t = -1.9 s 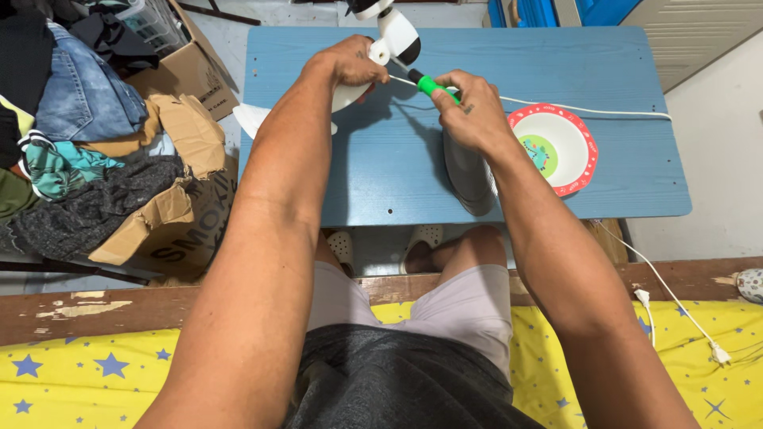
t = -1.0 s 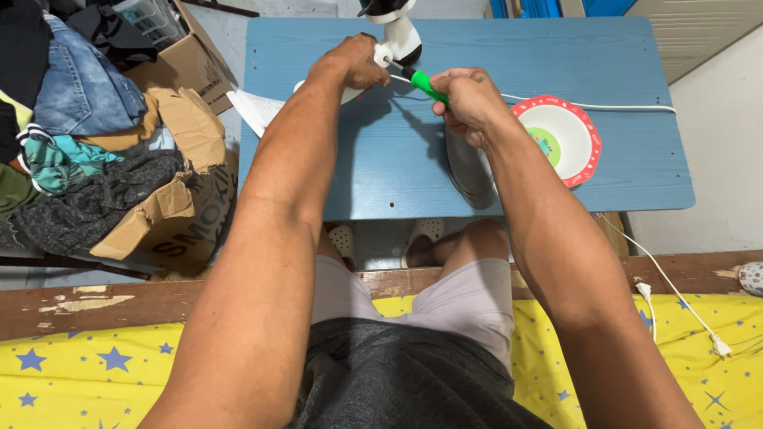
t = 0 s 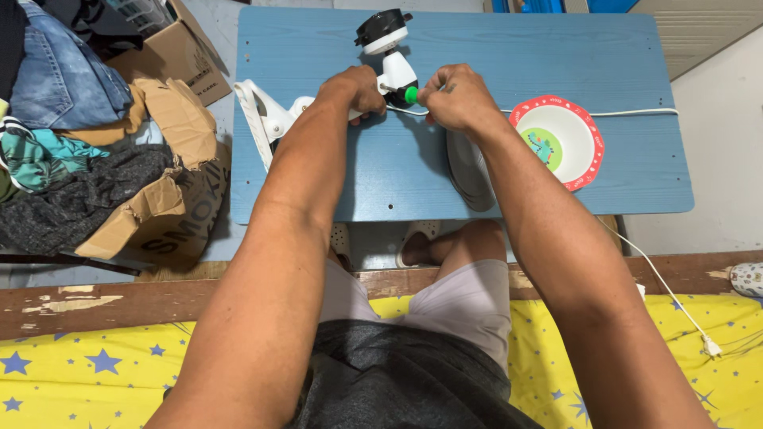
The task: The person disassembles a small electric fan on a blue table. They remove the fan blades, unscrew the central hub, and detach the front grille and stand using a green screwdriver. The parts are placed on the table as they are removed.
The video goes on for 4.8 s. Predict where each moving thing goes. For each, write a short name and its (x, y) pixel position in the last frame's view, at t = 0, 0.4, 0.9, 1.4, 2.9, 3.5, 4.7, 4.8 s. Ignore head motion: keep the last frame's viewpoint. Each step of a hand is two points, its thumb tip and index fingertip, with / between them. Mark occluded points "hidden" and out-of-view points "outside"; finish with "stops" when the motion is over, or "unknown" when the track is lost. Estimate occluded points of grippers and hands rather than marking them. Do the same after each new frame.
green-handled screwdriver: (415, 94) (412, 83) (421, 91) (420, 90) (424, 95) (432, 94) (424, 92) (425, 89)
left hand: (382, 112)/(372, 111) (383, 116)/(375, 113) (381, 112)/(377, 106) (382, 110)/(377, 105) (382, 111)/(379, 100) (393, 110)/(383, 109) (392, 110)/(386, 90) (393, 109)/(387, 92)
right hand: (421, 95)/(428, 101) (417, 82)/(429, 83) (429, 107)/(417, 92) (425, 87)/(429, 94) (440, 110)/(428, 96) (439, 103)/(452, 102) (427, 97)/(443, 84) (431, 93)/(436, 80)

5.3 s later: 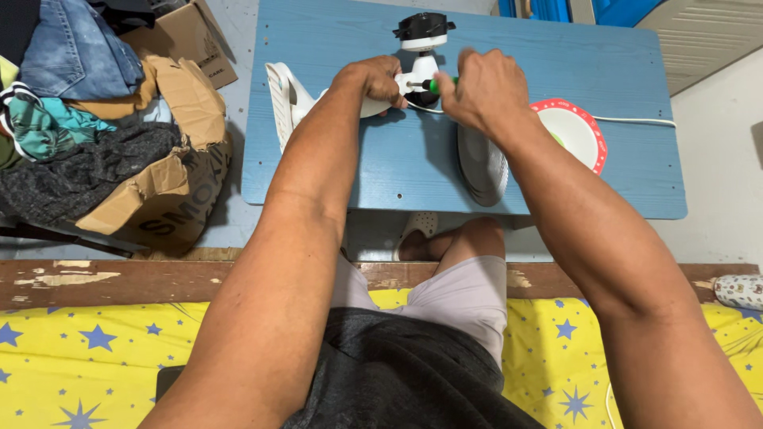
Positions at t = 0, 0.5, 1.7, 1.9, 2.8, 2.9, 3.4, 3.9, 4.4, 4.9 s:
right hand: (443, 87)/(468, 74) (439, 91)/(451, 69) (440, 86)/(450, 67) (441, 82)/(456, 72) (444, 82)/(462, 70) (447, 82)/(472, 79) (443, 95)/(470, 77) (447, 90)/(460, 75) (454, 94)/(458, 75) (454, 91)/(470, 84)

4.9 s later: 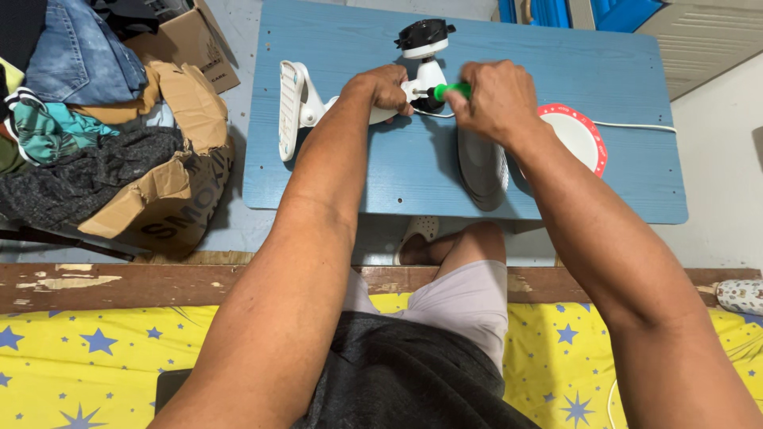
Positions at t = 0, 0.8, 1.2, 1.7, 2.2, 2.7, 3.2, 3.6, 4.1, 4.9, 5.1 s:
white clip-on fan body with black motor: (381, 112) (381, 113) (382, 112) (379, 112) (373, 105) (373, 107) (370, 101) (375, 91) stops
green-handled screwdriver: (445, 92) (444, 93) (444, 92) (446, 95) (419, 148) (406, 139) (438, 124) (449, 114) (442, 117) (447, 124) (450, 125)
left hand: (411, 114)/(406, 94) (412, 114)/(407, 95) (411, 113)/(406, 93) (411, 112)/(405, 92) (405, 104)/(399, 77) (401, 102)/(399, 79) (393, 100)/(388, 68) (396, 91)/(392, 55) (407, 86)/(398, 69) (396, 81)/(404, 66) (393, 83)/(399, 69)
right hand: (453, 96)/(469, 89) (451, 97)/(469, 93) (449, 100)/(458, 84) (459, 108)/(464, 90) (422, 155)/(432, 149) (406, 153)/(419, 141) (439, 137)/(453, 130) (449, 126)/(459, 121) (441, 126)/(452, 122) (446, 137)/(460, 126) (450, 137)/(464, 128)

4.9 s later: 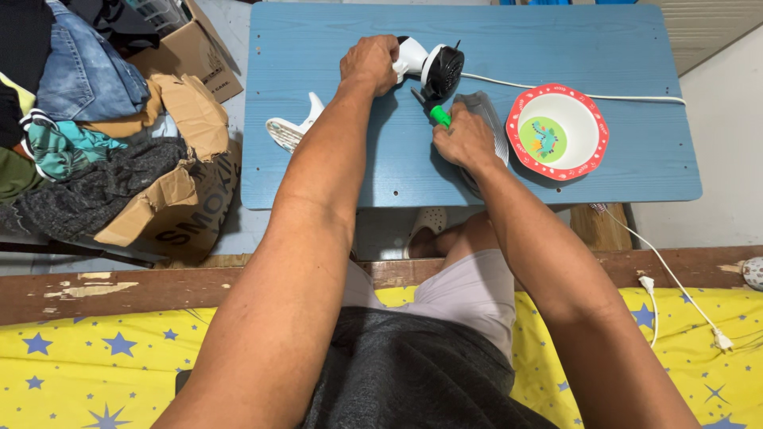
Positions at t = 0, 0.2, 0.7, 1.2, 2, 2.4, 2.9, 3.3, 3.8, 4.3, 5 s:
white clip-on fan body with black motor: (361, 86) (360, 88) (363, 94) (375, 84) (387, 77) (383, 79) (384, 76) stops
green-handled screwdriver: (440, 116) (443, 117) (442, 116) (433, 113) (435, 113) (435, 112) (434, 111) (419, 110) (413, 108) stops
left hand: (386, 75)/(393, 60) (382, 78)/(388, 63) (382, 91)/(372, 53) (353, 107)/(347, 85) (364, 101)/(364, 85) (354, 106)/(356, 90) (356, 101)/(369, 76) (363, 92)/(364, 75) (365, 88)/(363, 69) (368, 93)/(363, 74) (367, 94)/(355, 74)
right hand: (440, 129)/(454, 117) (444, 129)/(458, 118) (444, 130)/(457, 117) (435, 126)/(445, 116) (438, 127)/(447, 116) (440, 126)/(448, 117) (439, 125)/(446, 118) (423, 121)/(424, 115) (415, 115)/(416, 113) (408, 123)/(409, 111) (416, 121)/(421, 121)

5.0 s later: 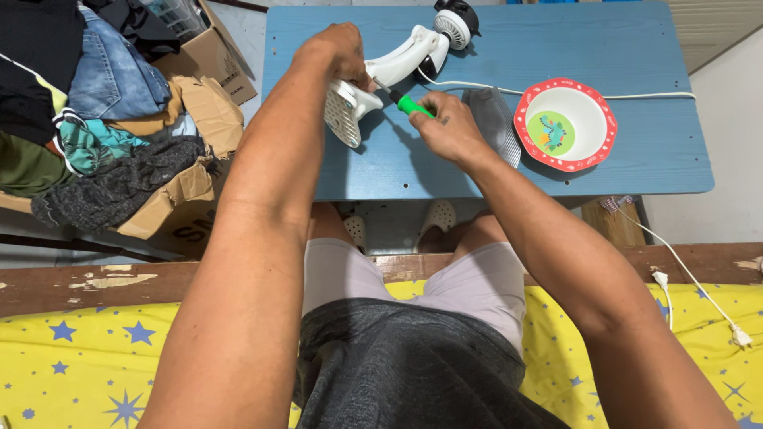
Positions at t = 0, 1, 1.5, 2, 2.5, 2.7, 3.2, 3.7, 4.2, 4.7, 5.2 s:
right hand: (414, 117)/(420, 117) (415, 118)/(419, 105) (416, 127)/(421, 111) (419, 114)/(421, 110) (428, 109)/(426, 121) (424, 125)/(422, 116) (424, 123)/(423, 106) (424, 127)/(425, 108) (426, 128)/(420, 99) (424, 111)/(422, 108) (430, 107)/(428, 119)

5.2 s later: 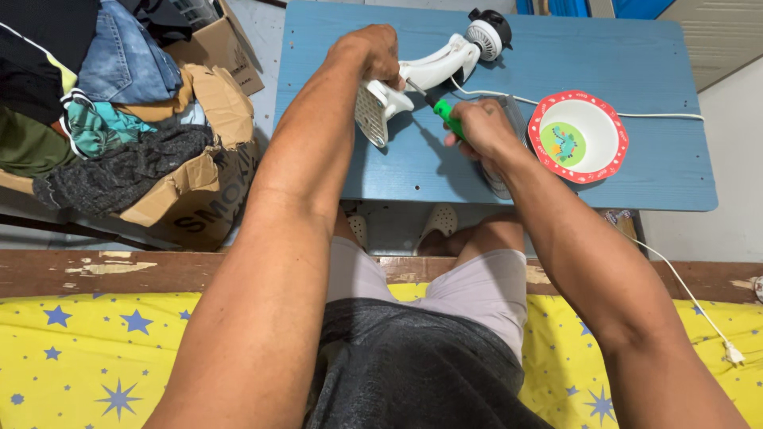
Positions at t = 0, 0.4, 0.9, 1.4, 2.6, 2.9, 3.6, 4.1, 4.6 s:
left hand: (399, 90)/(387, 73) (399, 88)/(385, 75) (398, 90)/(390, 74) (399, 88)/(387, 76) (403, 88)/(390, 71) (403, 85)/(396, 82) (406, 84)/(396, 78) (406, 82)/(405, 76) (406, 87)/(406, 77)
right hand: (451, 113)/(447, 125) (446, 122)/(456, 107) (440, 132)/(441, 114) (462, 106)/(454, 105) (453, 126)/(456, 107) (469, 117)/(459, 115) (460, 112)/(467, 112) (459, 118)/(460, 101) (457, 114)/(470, 102)

